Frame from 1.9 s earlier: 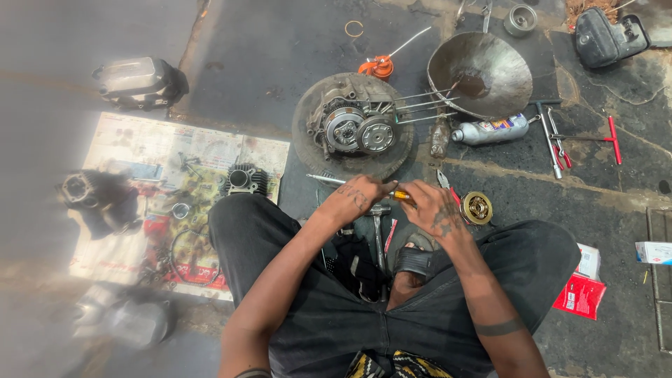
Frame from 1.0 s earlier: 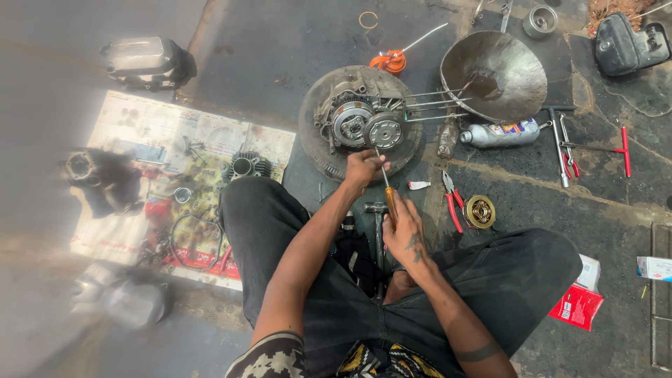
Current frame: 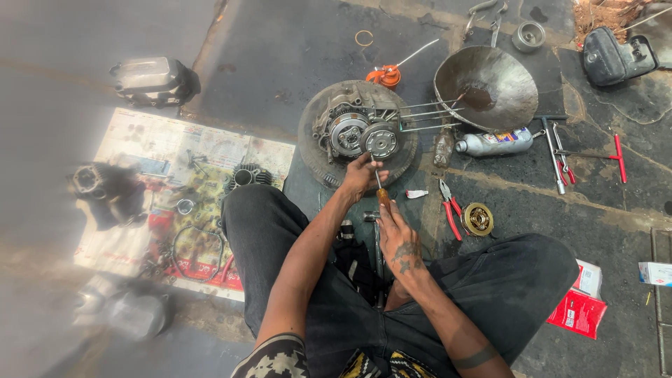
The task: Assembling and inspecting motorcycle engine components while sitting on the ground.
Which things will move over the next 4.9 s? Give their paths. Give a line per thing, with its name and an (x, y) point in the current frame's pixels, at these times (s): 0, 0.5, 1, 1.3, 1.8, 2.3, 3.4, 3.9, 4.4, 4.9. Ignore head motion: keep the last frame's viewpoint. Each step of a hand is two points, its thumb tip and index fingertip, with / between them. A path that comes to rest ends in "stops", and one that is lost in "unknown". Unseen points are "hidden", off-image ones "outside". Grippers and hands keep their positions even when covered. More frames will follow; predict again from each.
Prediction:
left hand: (375, 163)/(369, 153) (380, 190)/(385, 192) (378, 181)/(388, 189) (379, 181)/(386, 184) (378, 182)/(388, 189) (377, 180)/(387, 188) (379, 181)/(383, 184) stops
right hand: (379, 223)/(382, 207) (372, 216)/(390, 197) (386, 220)/(390, 202) (382, 216)/(396, 208) (384, 215)/(398, 206) (387, 219)/(392, 203) (383, 218)/(390, 202) (383, 219)/(391, 201) (380, 219)/(390, 202) (376, 217)/(397, 196)

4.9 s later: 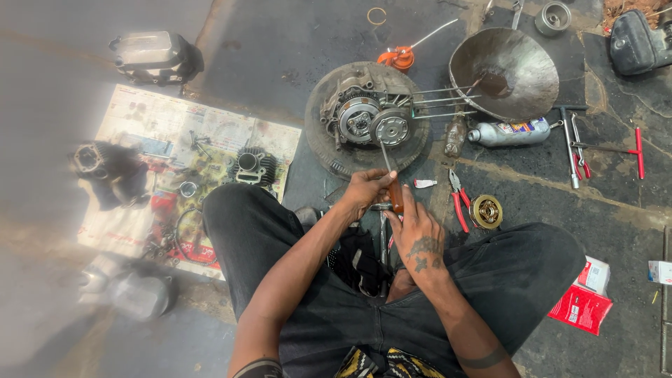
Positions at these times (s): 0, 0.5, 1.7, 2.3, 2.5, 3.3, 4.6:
orange-handled screwdriver: (391, 173) (389, 174) (419, 169) (418, 168) (418, 168) (420, 166) (423, 166)
left hand: (393, 173)/(391, 174) (387, 169)/(394, 177) (420, 167)/(412, 158) (420, 167)/(410, 156) (420, 167)/(410, 156) (423, 168)/(425, 168) (424, 168)/(424, 165)
right hand: (384, 213)/(407, 192) (387, 209)/(405, 215) (418, 207)/(434, 193) (419, 208)/(434, 193) (420, 209)/(434, 194) (425, 196)/(436, 210) (427, 200)/(441, 205)

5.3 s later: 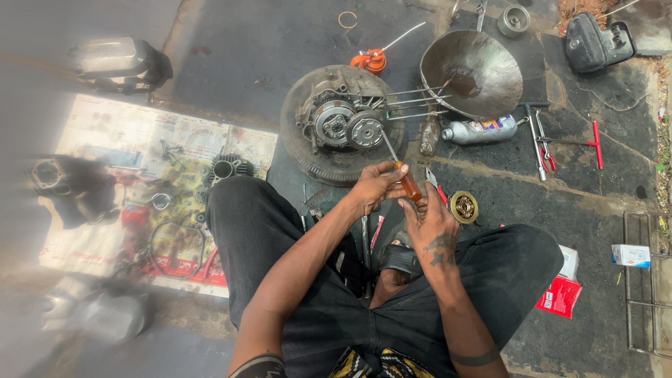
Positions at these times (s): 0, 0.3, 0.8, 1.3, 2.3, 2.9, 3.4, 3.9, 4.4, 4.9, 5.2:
right hand: (403, 201)/(423, 185) (409, 200)/(420, 193) (407, 201)/(418, 191) (399, 204)/(419, 186) (403, 199)/(417, 203) (403, 200)/(417, 190) (404, 199)/(417, 200) (406, 199)/(418, 200) (407, 199)/(419, 190) (403, 197)/(417, 205) (405, 202)/(417, 189)

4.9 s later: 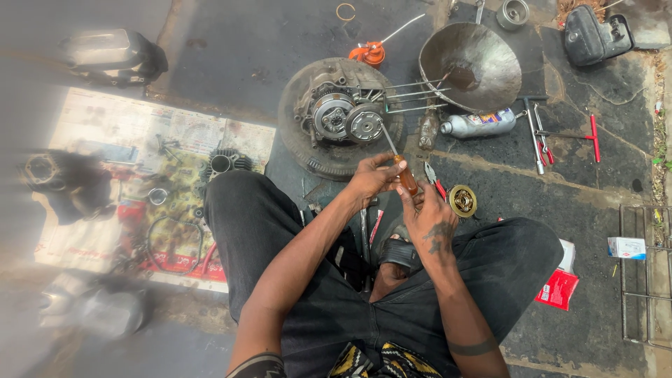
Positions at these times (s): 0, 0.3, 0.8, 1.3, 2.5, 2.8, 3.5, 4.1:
orange-handled screwdriver: (398, 156) (398, 157) (396, 163) (373, 170) stops
left hand: (403, 164)/(398, 158) (399, 158)/(400, 163) (399, 165)/(399, 166) (371, 167)/(375, 162) stops
right hand: (400, 189)/(415, 197) (402, 194)/(415, 181) (398, 193)/(416, 180) (376, 207)/(388, 192) (374, 211)/(381, 192) (380, 213)/(374, 198) stops

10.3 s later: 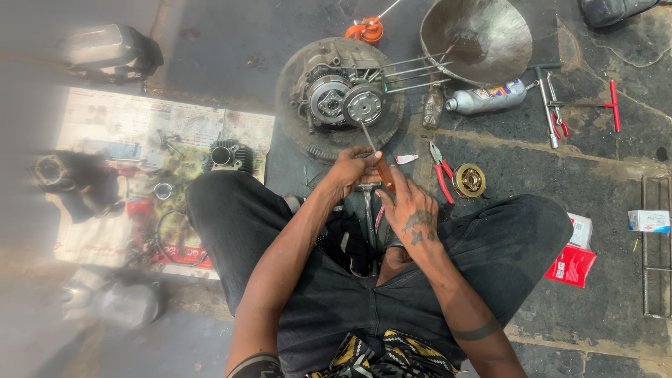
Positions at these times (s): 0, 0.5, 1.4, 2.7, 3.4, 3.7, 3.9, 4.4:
orange-handled screwdriver: (377, 154) (375, 155) (376, 153) (386, 141) (387, 141) stops
left hand: (379, 153)/(372, 150) (379, 153)/(375, 152) (380, 148)/(371, 148) (384, 141)/(387, 133) stops
right hand: (379, 191)/(395, 173) (377, 186)/(396, 196) (379, 192)/(391, 170) (388, 184)/(404, 168) (388, 185)/(403, 168) (389, 185)/(403, 168) (389, 186)/(404, 169) (394, 177)/(411, 163)

